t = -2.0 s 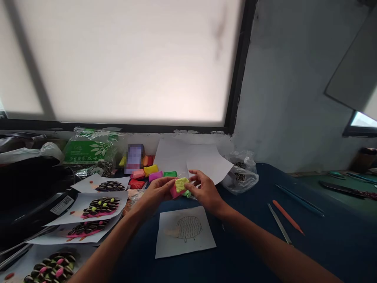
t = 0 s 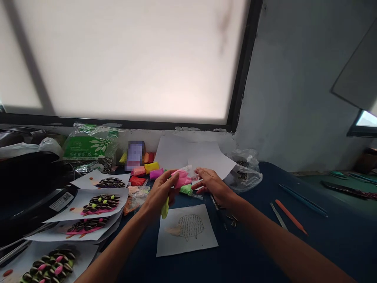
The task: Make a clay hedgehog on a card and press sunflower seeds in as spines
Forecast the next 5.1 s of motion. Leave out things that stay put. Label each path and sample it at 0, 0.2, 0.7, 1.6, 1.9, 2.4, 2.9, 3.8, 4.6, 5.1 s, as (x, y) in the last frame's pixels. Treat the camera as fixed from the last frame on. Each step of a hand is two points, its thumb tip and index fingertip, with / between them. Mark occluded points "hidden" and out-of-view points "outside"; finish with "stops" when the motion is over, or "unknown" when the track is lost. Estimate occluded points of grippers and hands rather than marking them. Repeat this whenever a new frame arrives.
yellow-green clay lump: (165, 208) (162, 209) (168, 214) (167, 220) (167, 218) (167, 218) (160, 206) (161, 209) (162, 206) (166, 211)
pink clay in clear packet: (183, 178) (181, 180) (181, 186) (185, 189) (186, 188) (186, 186) (180, 183) (182, 185) (178, 180) (180, 184)
left hand: (184, 171)/(183, 174) (183, 173)/(181, 172) (190, 179)/(188, 188) (185, 187)/(183, 196) (182, 185)/(179, 194) (186, 183)/(181, 193) (184, 179)/(178, 181) (188, 180)/(183, 183) (185, 176)/(178, 180) (188, 178)/(183, 184)
right hand: (194, 166)/(193, 174) (190, 172)/(193, 179) (185, 178)/(186, 185) (187, 189)/(187, 193) (192, 185)/(194, 186) (188, 182)/(180, 187) (189, 180)/(183, 179) (185, 188)/(186, 192) (187, 184)/(187, 188) (185, 190)/(181, 192)

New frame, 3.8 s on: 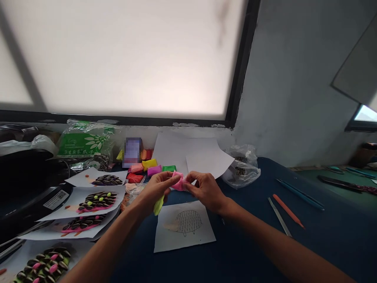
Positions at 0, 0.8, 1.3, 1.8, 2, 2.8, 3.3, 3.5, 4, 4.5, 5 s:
yellow-green clay lump: (158, 206) (159, 203) (163, 207) (160, 206) (161, 203) (165, 200) (173, 191) (179, 185) (184, 197) (189, 199) (191, 200)
pink clay in clear packet: (179, 182) (175, 177) (177, 181) (176, 180) (175, 178) (170, 179) (167, 177) (166, 177) (163, 175) stops
left hand: (185, 176)/(180, 179) (182, 172)/(175, 177) (186, 174)/(180, 180) (187, 175)/(181, 182) (185, 174)/(180, 178) (174, 160)/(176, 167) (175, 158)/(180, 165) (184, 170)/(184, 175) (190, 187)/(184, 191) (195, 190)/(188, 195) (198, 194)/(189, 201)
right hand: (182, 184)/(183, 188) (184, 180)/(185, 184) (182, 186)/(178, 188) (184, 185)/(181, 186) (182, 185)/(181, 189) (179, 183)/(179, 187) (174, 184)/(175, 196) (180, 179)/(179, 187) (182, 187)/(184, 193) (186, 189)/(185, 193) (186, 192)/(184, 197)

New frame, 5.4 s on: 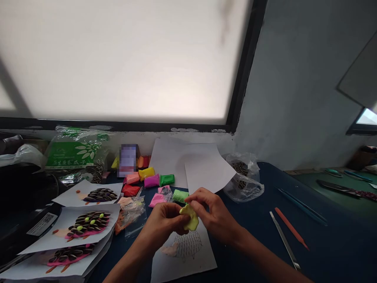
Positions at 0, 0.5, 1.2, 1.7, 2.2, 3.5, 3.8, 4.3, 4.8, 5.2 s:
yellow-green clay lump: (190, 218) (192, 217) (190, 212) (188, 213) (187, 214) (179, 205) (177, 203) (176, 199) (173, 197) (174, 196)
small pink clay piece: hidden hidden hidden (195, 202) (196, 202) (193, 194) (194, 194) (194, 197) stops
left hand: (198, 215)/(190, 220) (191, 206)/(190, 218) (189, 203)/(189, 209) (191, 206)/(189, 211) (189, 205)/(188, 210) (185, 208)/(183, 209) (183, 205)/(180, 204) (181, 205)/(179, 196) (177, 194)/(179, 194) (175, 191)/(176, 191)
right hand: (191, 202)/(184, 204) (190, 200)/(190, 208) (191, 199)/(191, 205) (190, 201)/(186, 202) (185, 202)/(185, 209) (180, 197)/(184, 204) (181, 197)/(184, 205) (181, 200)/(187, 206) (178, 200)/(183, 207) (176, 204)/(185, 209)

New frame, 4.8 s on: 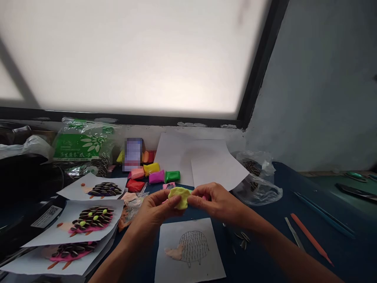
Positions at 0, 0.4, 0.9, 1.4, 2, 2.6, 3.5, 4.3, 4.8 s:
yellow-green clay lump: (180, 197) (181, 197) (182, 196) (182, 196) (181, 196) (178, 196) (188, 204) (188, 202) (186, 197)
small pink clay piece: (203, 198) (203, 200) (202, 200) (199, 202) (198, 204) (203, 198) (206, 192) (207, 191) (201, 187)
left hand: (184, 195)/(186, 195) (182, 192)/(183, 191) (183, 193)/(184, 193) (181, 192)/(184, 191) (182, 191)/(184, 191) (181, 190)/(180, 187) (189, 200)/(190, 201) (190, 199)/(190, 200) (186, 195)/(186, 192)
right hand: (185, 202)/(189, 209) (183, 207)/(192, 211) (183, 207)/(192, 209) (178, 207)/(181, 209) (176, 211)/(176, 206) (183, 200)/(188, 205) (189, 195)/(192, 201) (192, 194)/(198, 201) (197, 185)/(194, 182)

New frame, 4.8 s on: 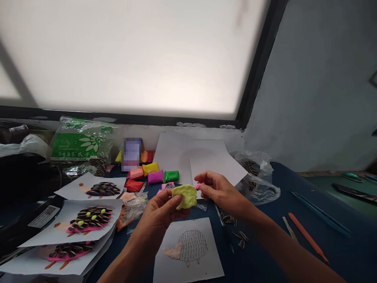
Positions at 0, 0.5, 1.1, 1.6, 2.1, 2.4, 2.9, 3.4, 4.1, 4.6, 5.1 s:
yellow-green clay lump: (185, 197) (185, 196) (186, 199) (181, 192) (184, 194) (177, 187) (182, 195) (193, 212) (200, 220) (196, 217) (198, 224)
small pink clay piece: (200, 186) hidden hidden (199, 193) (201, 206) (202, 214) (191, 221) hidden hidden hidden hidden
left hand: (185, 194)/(185, 192) (185, 193)/(187, 191) (188, 197)/(190, 194) (182, 190)/(183, 184) (186, 193)/(188, 186) (178, 187)/(178, 181) (182, 193)/(183, 187) (196, 209)/(198, 207) (203, 216)/(197, 214) (201, 213)/(196, 215) (202, 221)/(196, 224)
right hand: (196, 185)/(193, 182) (187, 200)/(187, 194) (188, 190)/(194, 200) (187, 196)/(192, 197) (191, 208)/(194, 209) (196, 210)/(197, 210) (188, 218)/(188, 212) (190, 216)/(191, 220) (192, 212)/(195, 218) (198, 209)/(198, 224) (195, 225)/(200, 226)

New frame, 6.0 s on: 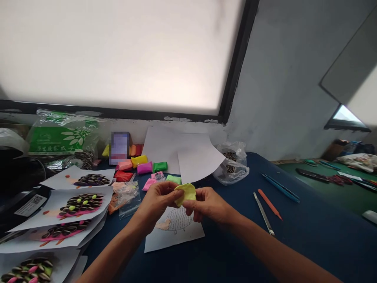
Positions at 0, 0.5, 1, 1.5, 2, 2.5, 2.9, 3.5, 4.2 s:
yellow-green clay lump: (186, 194) (183, 197) (180, 201) (183, 196) (181, 196) (178, 195) (183, 202) (184, 197) (177, 214)
left hand: (189, 190)/(183, 193) (187, 193)/(181, 197) (184, 191)/(180, 201) (185, 185)/(183, 197) (187, 190)/(184, 197) (184, 187)/(185, 194) (186, 191)/(183, 195) (191, 209)/(184, 195) (158, 205)/(164, 205)
right hand: (181, 202)/(182, 206) (182, 210)/(181, 206) (180, 202)/(184, 208) (179, 207)/(181, 211) (180, 204)/(179, 207) (183, 197)/(184, 200) (185, 196)/(183, 201) (185, 195)/(190, 197) (178, 208)/(181, 210)

